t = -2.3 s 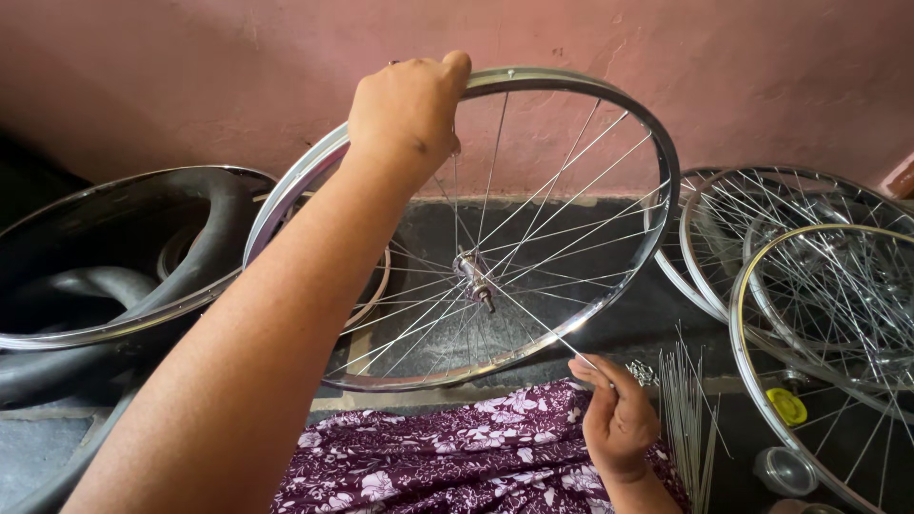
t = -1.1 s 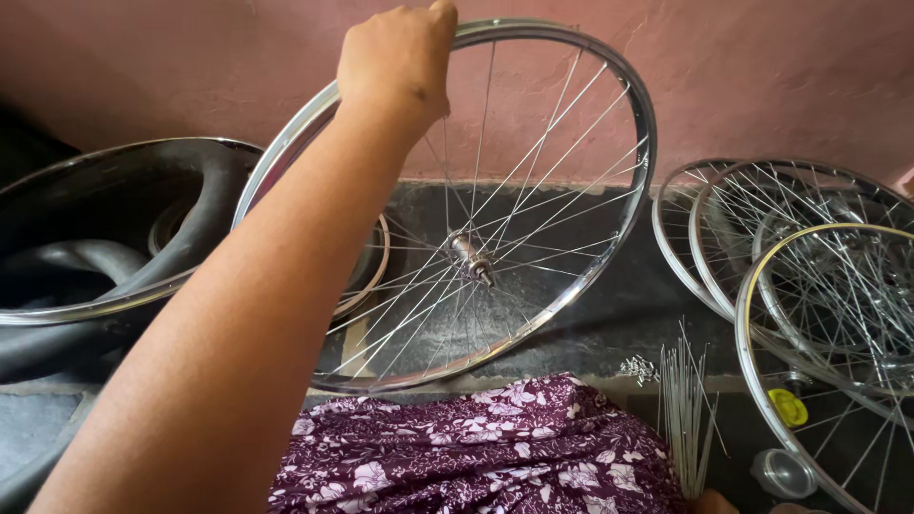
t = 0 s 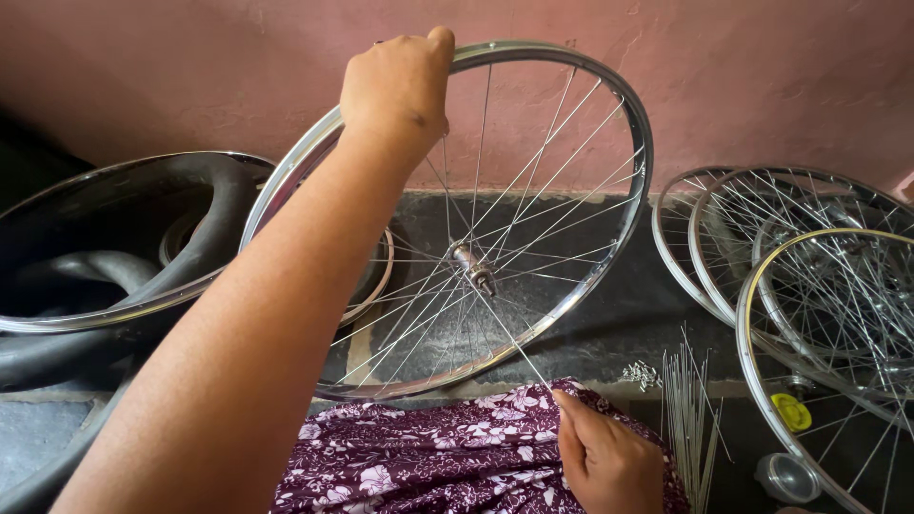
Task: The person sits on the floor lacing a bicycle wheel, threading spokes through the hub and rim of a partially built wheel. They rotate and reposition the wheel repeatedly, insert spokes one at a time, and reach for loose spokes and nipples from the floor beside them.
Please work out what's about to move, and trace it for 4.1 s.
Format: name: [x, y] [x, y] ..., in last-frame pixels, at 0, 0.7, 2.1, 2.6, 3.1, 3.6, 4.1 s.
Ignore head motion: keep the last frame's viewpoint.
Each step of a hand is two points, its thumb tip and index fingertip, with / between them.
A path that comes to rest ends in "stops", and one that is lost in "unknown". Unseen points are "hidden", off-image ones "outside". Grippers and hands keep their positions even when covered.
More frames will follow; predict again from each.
partly laced silver bicycle wheel: [457, 237] [440, 241] [413, 226] [426, 235] [386, 262] [364, 289] [381, 301]
thin steel spoke: [514, 343] [475, 323] hidden hidden hidden hidden hidden
thin steel spoke: hidden hidden hidden hidden hidden [503, 417] [458, 401]
left hand: [424, 108]/[430, 59] [407, 110]/[414, 68] [384, 96]/[391, 70] [412, 99]/[417, 84] [368, 111]/[371, 104] [339, 110]/[347, 110] [351, 143]/[359, 137]
right hand: [563, 414]/[562, 388] [500, 381]/[498, 358] [632, 424]/[649, 410] unknown

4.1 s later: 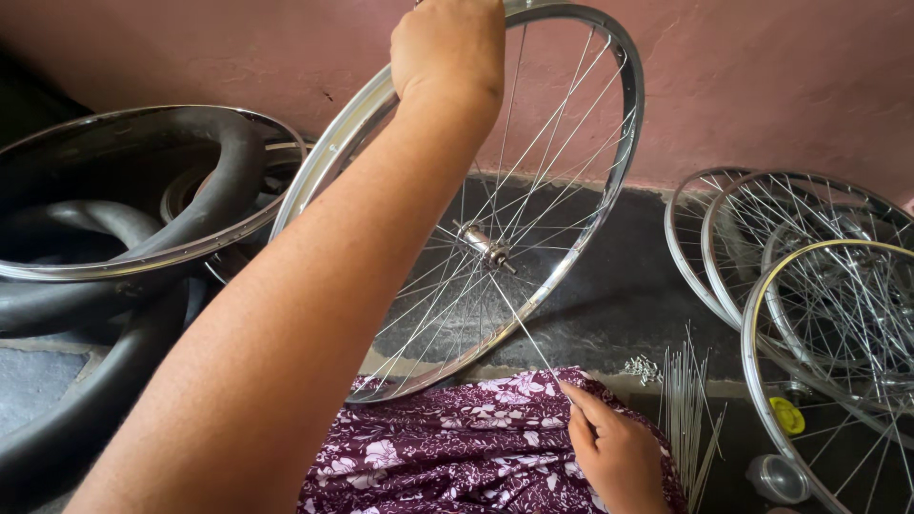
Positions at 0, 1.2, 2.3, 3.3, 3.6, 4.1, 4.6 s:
partly laced silver bicycle wheel: [468, 221] [457, 239] [468, 242] [561, 209] [545, 194] [495, 192] [405, 198]
thin steel spoke: [530, 337] [498, 313] [449, 244] hidden hidden hidden [507, 281]
left hand: [466, 36]/[472, 32] [485, 27]/[486, 20] [446, 74]/[452, 53] [557, 47]/[516, 63] [535, 28]/[508, 28] outside/[481, 37] [391, 62]/[394, 0]
right hand: [569, 409]/[567, 376] [509, 364]/[506, 328] [506, 326]/[540, 300] [644, 357]/[622, 332] [637, 350]/[610, 321] [624, 311]/[606, 301] [551, 293]/[545, 288]

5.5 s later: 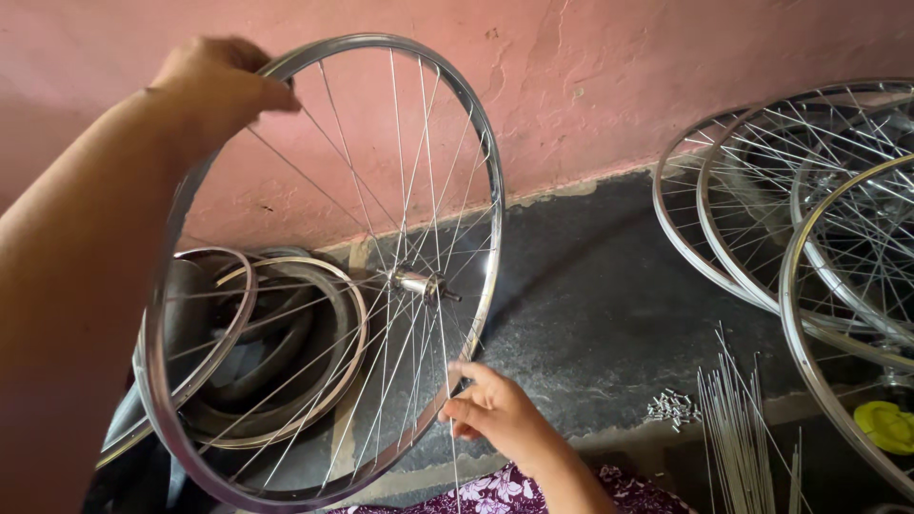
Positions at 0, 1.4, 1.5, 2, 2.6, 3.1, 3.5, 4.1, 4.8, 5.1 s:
partly laced silver bicycle wheel: [350, 278] [344, 289] [340, 288] [345, 303] [352, 306] [337, 341] [272, 392] [214, 425] [212, 422] [233, 411]
thin steel spoke: [448, 393] [492, 327] [494, 324] [511, 348] [417, 417] [418, 364] [520, 337] [409, 473] [377, 473] [419, 470]
left hand: [284, 93]/[278, 75] [192, 334]/[104, 262] [172, 371]/[96, 313] [274, 125]/[270, 79] [310, 108]/[299, 69] [290, 154]/[270, 91] [203, 184]/[194, 104] [127, 209]/[123, 124] [111, 220]/[109, 138] [128, 211]/[126, 138]
right hand: [454, 399]/[455, 367] [547, 369]/[529, 344] [553, 362]/[531, 338] [572, 374]/[557, 360] [431, 423]/[419, 422] [485, 337]/[428, 304] [454, 359]/[470, 315] [324, 408]/[331, 370] [431, 319]/[491, 300] [406, 400]/[394, 388]

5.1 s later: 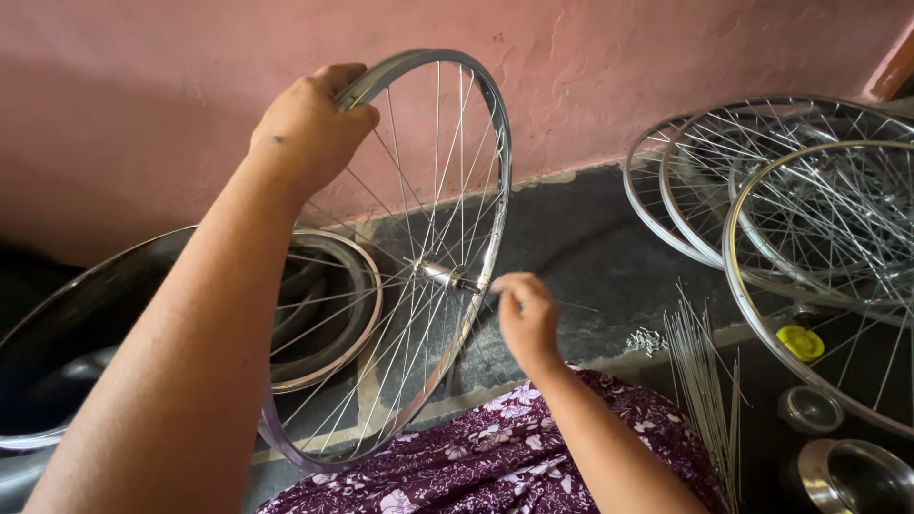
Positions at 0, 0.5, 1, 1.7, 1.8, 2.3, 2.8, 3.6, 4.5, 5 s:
partly laced silver bicycle wheel: [404, 268] [421, 253] [426, 253] [422, 257] [416, 260] [406, 263] [402, 265] [386, 273] [380, 272] [348, 268]
thin steel spoke: [540, 298] [543, 279] [542, 280] [541, 289] [533, 289] [530, 287] [531, 293] [526, 298] [519, 255] [515, 251]
left hand: [370, 113]/[355, 69] [399, 90]/[388, 52] [423, 73]/[397, 53] [430, 61]/[370, 36] [422, 68]/[364, 46] [389, 64]/[343, 57] [385, 67]/[350, 71] [349, 146]/[329, 121] [347, 323]/[316, 263] [250, 368]/[268, 338]
right hand: [504, 279]/[497, 269] [456, 285]/[467, 281] [479, 301]/[482, 282] [442, 276]/[431, 280] [463, 278]/[450, 276] [453, 360]/[448, 353] [440, 221]/[427, 207] [396, 208]/[409, 213] [393, 251]/[381, 256] [458, 294]/[457, 282]

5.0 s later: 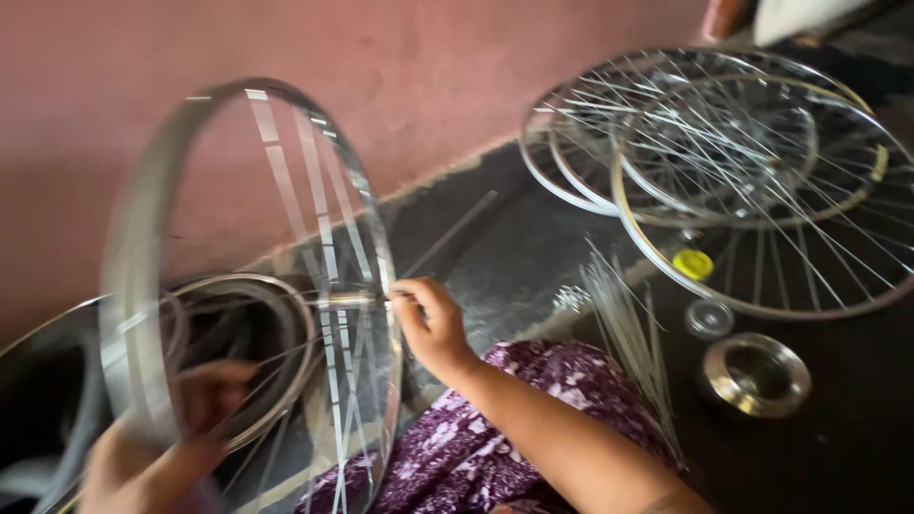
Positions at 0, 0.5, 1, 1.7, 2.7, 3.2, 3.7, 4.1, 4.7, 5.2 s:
partly laced silver bicycle wheel: [278, 300] [243, 322] [245, 332] [245, 359] [303, 374] [316, 374] [296, 401] [279, 409] [242, 433] [239, 439]
thin steel spoke: [440, 243] [420, 280] [423, 294] [415, 291] hidden hidden hidden hidden hidden hidden
small metal spoke nipple: hidden hidden hidden [555, 321] hidden hidden hidden outside outside outside
left hand: [197, 428]/[210, 392] [144, 448]/[178, 438] [151, 466]/[193, 459] outside/[213, 480] [357, 444]/[376, 434] [368, 450]/[381, 442] [365, 468]/[379, 456] [349, 478]/[367, 460] [343, 473]/[360, 455] [337, 479]/[358, 460]
right hand: [396, 297]/[392, 286] [564, 315]/[567, 312] [600, 322]/[616, 321] [545, 313]/[546, 310] outside outside [484, 508]/[473, 502] outside/[373, 503] outside outside

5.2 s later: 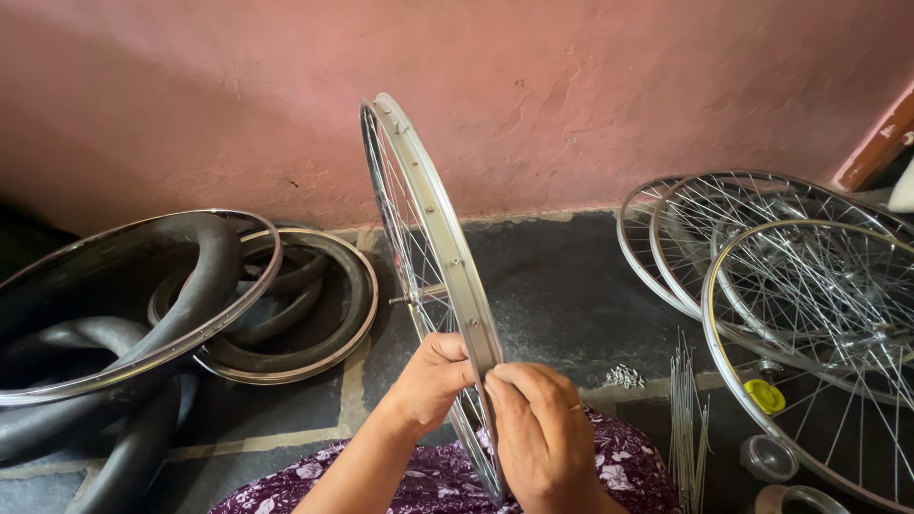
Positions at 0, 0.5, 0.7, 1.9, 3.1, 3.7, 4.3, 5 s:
partly laced silver bicycle wheel: [437, 297] [431, 294] [420, 291] [400, 296] [371, 335] [369, 335] [373, 341] [375, 334]
left hand: [482, 368]/[493, 366] [483, 378]/[491, 371] [480, 377]/[494, 372] [464, 393]/[482, 375] [422, 428]/[448, 431] [425, 439]/[442, 443] [405, 401]/[407, 383] [406, 379]/[419, 364]
right hand: [484, 382]/[492, 367] [496, 406]/[489, 389] [491, 373]/[479, 351] [373, 197]/[365, 123] [332, 221]/[333, 131] [325, 223]/[328, 132] [331, 224]/[331, 134] [337, 220]/[338, 130]

